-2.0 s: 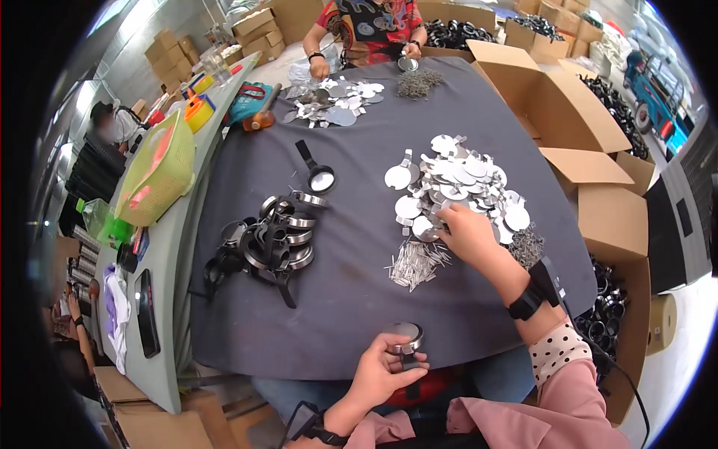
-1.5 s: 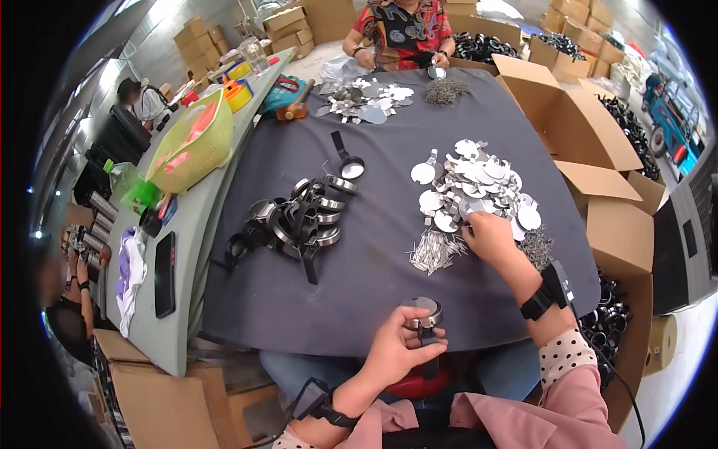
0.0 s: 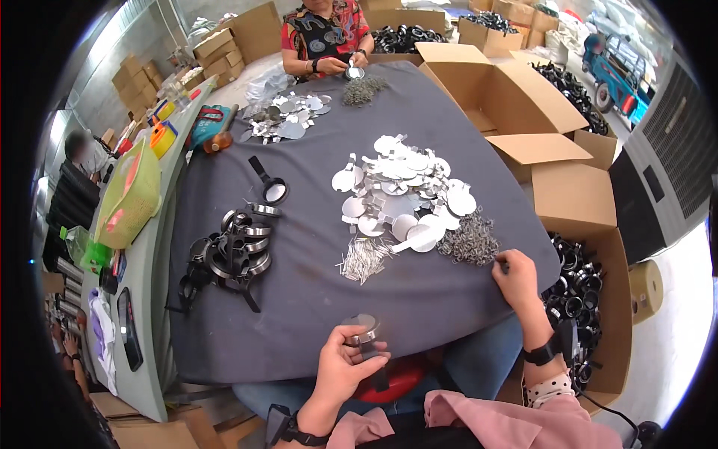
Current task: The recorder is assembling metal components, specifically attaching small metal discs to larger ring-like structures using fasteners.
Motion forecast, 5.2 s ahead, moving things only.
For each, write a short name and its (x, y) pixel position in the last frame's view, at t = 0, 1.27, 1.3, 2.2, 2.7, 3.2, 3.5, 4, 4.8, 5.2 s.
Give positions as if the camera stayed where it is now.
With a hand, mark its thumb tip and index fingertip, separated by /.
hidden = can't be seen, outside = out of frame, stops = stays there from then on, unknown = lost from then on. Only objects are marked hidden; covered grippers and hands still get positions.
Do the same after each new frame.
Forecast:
black and steel lid ring with handle and metal flap: (362, 332) (381, 330) (382, 330) (371, 342) (351, 328) (366, 321) (369, 333) (366, 342) (361, 342) (368, 347)
small black hand tool: (504, 266) (446, 344) (445, 345) (422, 322) (389, 267) (413, 247) (452, 262) (446, 365) (425, 369) (424, 372)
small wire spring: (494, 260) (402, 342) (401, 343) hidden hidden hidden hidden hidden hidden hidden
thin metal hinge pin: hidden hidden hidden hidden hidden (401, 248) (413, 266) (398, 368) (380, 372) (378, 382)
left hand: (381, 357)/(363, 327) (416, 367)/(397, 322) (417, 368)/(398, 322) (382, 364)/(387, 346) (350, 341)/(351, 325) (356, 335)/(359, 315) (357, 354)/(364, 331) (363, 372)/(367, 343) (366, 374)/(371, 347) (367, 377)/(373, 351)
right hand: (494, 263)/(499, 260) (408, 344)/(410, 337) (407, 344)/(409, 338) (401, 346)/(398, 332) (389, 268)/(386, 266) (405, 251)/(404, 244) (420, 268)/(422, 266) (411, 360)/(414, 360) (398, 374)/(384, 373) (388, 384)/(388, 377)

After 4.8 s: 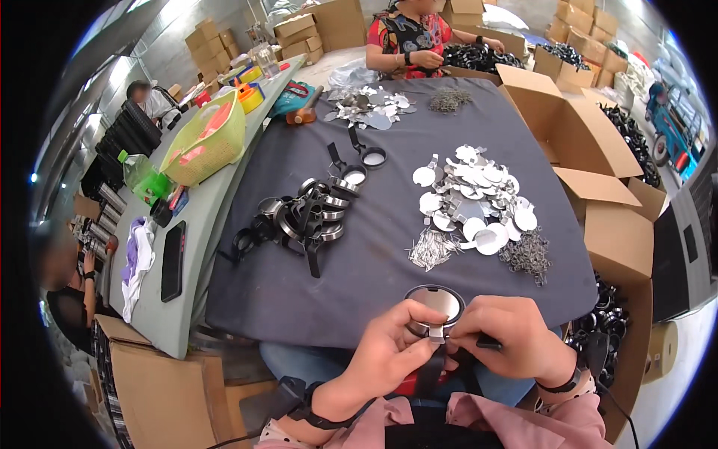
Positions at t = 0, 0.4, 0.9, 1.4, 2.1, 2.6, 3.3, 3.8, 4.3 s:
black and steel lid ring with handle and metal flap: (435, 311) (439, 318) (441, 315) (445, 321) (440, 329) (441, 321) (448, 320) (444, 331) (440, 328)
small black hand tool: (489, 342) (487, 346) (492, 341) (496, 334) (481, 334) (478, 326) (480, 324) (473, 326) (468, 328)
left hand: (431, 342)/(442, 318) (431, 346)/(441, 323) (432, 345)/(445, 321) (430, 347)/(452, 326) (429, 345)/(452, 325) (428, 339)/(453, 320) (435, 345)/(456, 298) (444, 345)/(431, 331) (438, 343)/(419, 330)
right hand: (462, 346)/(455, 339) (451, 354)/(454, 346) (457, 349)/(456, 338) (458, 350)/(465, 337) (454, 354)/(444, 332) (451, 344)/(436, 322) (458, 341)/(443, 320) (451, 343)/(443, 328) (450, 341)/(457, 311)

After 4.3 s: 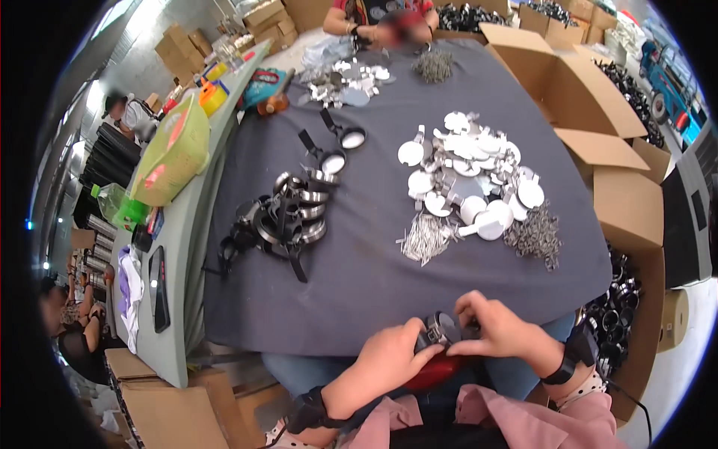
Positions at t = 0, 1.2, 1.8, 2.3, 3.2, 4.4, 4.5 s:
black and steel lid ring with handle and metal flap: (441, 331) (435, 322) (435, 317) (438, 332) (302, 208) (325, 207) (325, 207)
left hand: (440, 347)/(418, 334) (443, 347)/(419, 342) (446, 346)/(421, 343) (446, 345)/(422, 343) (297, 216)/(284, 210) (470, 357)/(469, 296) (462, 362)/(464, 304)
right hand: (452, 346)/(458, 311) (464, 343)/(470, 337) (462, 345)/(469, 336) (452, 341)/(459, 334) (620, 296)/(619, 304) (508, 337)/(516, 334) (495, 335)/(502, 328)

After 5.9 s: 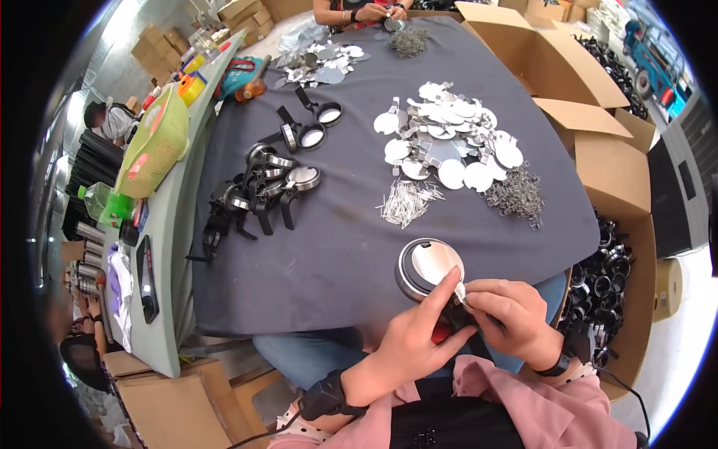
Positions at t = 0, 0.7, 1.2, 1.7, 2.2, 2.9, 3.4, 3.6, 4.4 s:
black and steel lid ring with handle: (429, 272) (435, 276) (430, 281) (405, 285) (405, 284) (404, 282) (406, 282) (403, 282) (428, 278)
shiny metal disc with hinge tab: (436, 265) (437, 271) (430, 276) (408, 273) (411, 271) (410, 270) (412, 271) (409, 271) (430, 268)
small black hand tool: hidden hidden hidden (566, 232) (564, 228) (560, 208) (573, 191) (571, 190) (496, 295)
small wire spring: hidden hidden hidden hidden (548, 222) (544, 208) (558, 194) (555, 194) (449, 289)
left hand: (471, 329)/(454, 268) (475, 333)/(460, 275) (459, 331)/(441, 287) (420, 313)/(409, 280) (420, 313)/(406, 281) (419, 309)/(405, 278) (419, 307)/(406, 276) (417, 306)/(404, 276) (455, 318)/(439, 268)
right hand: (470, 315)/(467, 294) (474, 323)/(469, 309) (466, 328)/(460, 310) (556, 227)/(558, 222) (555, 225)/(558, 222) (551, 211)/(551, 205) (566, 192)/(565, 187) (562, 200)/(562, 196) (463, 296)/(457, 284)

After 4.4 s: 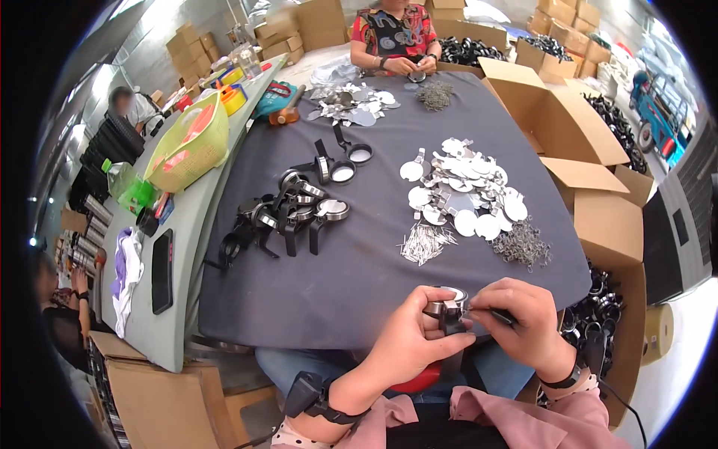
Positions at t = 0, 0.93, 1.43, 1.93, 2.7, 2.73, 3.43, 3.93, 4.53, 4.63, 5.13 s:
black and steel lid ring with handle: (447, 304) (432, 306) (451, 326) (418, 296) (409, 290) (410, 292) (453, 287) (449, 292) (438, 291) (446, 293) (454, 292)
shiny metal disc with hinge tab: (450, 295) (433, 297) (452, 319) (419, 290) (410, 283) (411, 284) (454, 280) (449, 285) (439, 284) (447, 287) (455, 284)
small black hand tool: (504, 317) (478, 335) (473, 275) (468, 243) (477, 257) (479, 259) (500, 326) (497, 330) (491, 308) (492, 318) (497, 306)
small wire spring: (467, 311) (459, 324) hidden hidden hidden hidden hidden hidden hidden hidden hidden
thin metal hinge pin: hidden hidden hidden hidden (465, 255) (465, 255) (460, 313) (458, 321) (454, 313) (453, 320) (456, 320)
left hand: (468, 337)/(455, 297) (471, 346)/(450, 305) (454, 353)/(461, 337) (416, 316)/(420, 300) (398, 306)/(404, 290) (399, 307)/(405, 291) (438, 311)/(447, 290) (437, 319)/(444, 295) (438, 315)/(443, 292) (441, 317)/(446, 294) (441, 320)/(454, 295)
right hand: (476, 318)/(474, 306) (478, 333)/(467, 321) (476, 358)/(483, 351) (462, 249)/(465, 243) (470, 259)/(468, 252) (471, 261)/(468, 253) (477, 317)/(471, 306) (475, 324)/(471, 315) (461, 317)/(464, 307) (460, 322)/(462, 312) (470, 321)/(461, 308)

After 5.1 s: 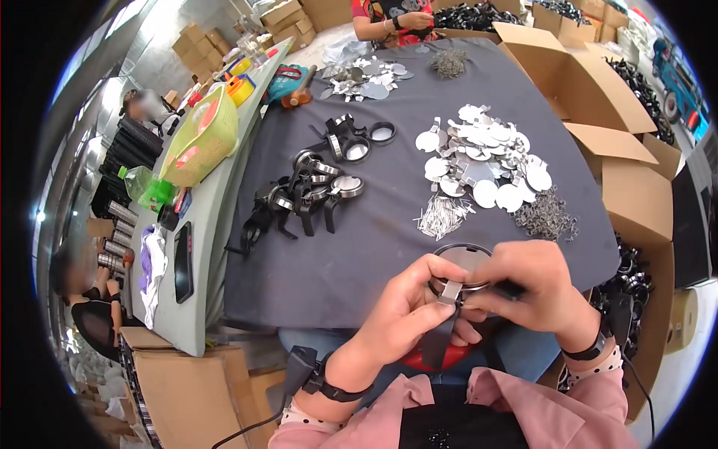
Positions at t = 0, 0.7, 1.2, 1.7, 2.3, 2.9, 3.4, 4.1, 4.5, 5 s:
black and steel lid ring with handle: (461, 273) (466, 284) (456, 303) (454, 293) (457, 296) (452, 299) (452, 300) (452, 293) stops
shiny metal disc with hinge tab: (462, 264) (467, 274) (462, 281) (459, 286) (462, 289) (455, 289) (454, 288) (455, 282) stops
small black hand tool: (508, 290) (504, 309) (477, 299) hidden hidden hidden hidden (471, 295) (483, 290) (479, 297)
left hand: (446, 303)/(463, 276) (447, 308)/(469, 291) (454, 318)/(452, 274) (448, 305)/(434, 294) (453, 314)/(440, 302) (443, 307)/(445, 324) (442, 304)/(450, 320) (450, 313)/(440, 303) (455, 306)/(451, 302) (454, 299)/(450, 319)
right hand: (480, 304)/(467, 291) (472, 315)/(461, 301) (465, 310)/(449, 291) (473, 306)/(471, 296) (477, 312)/(472, 296) (453, 322)/(447, 297) (456, 317)/(443, 294) (461, 308)/(448, 288) (471, 303)/(459, 284) (467, 310)/(455, 291)

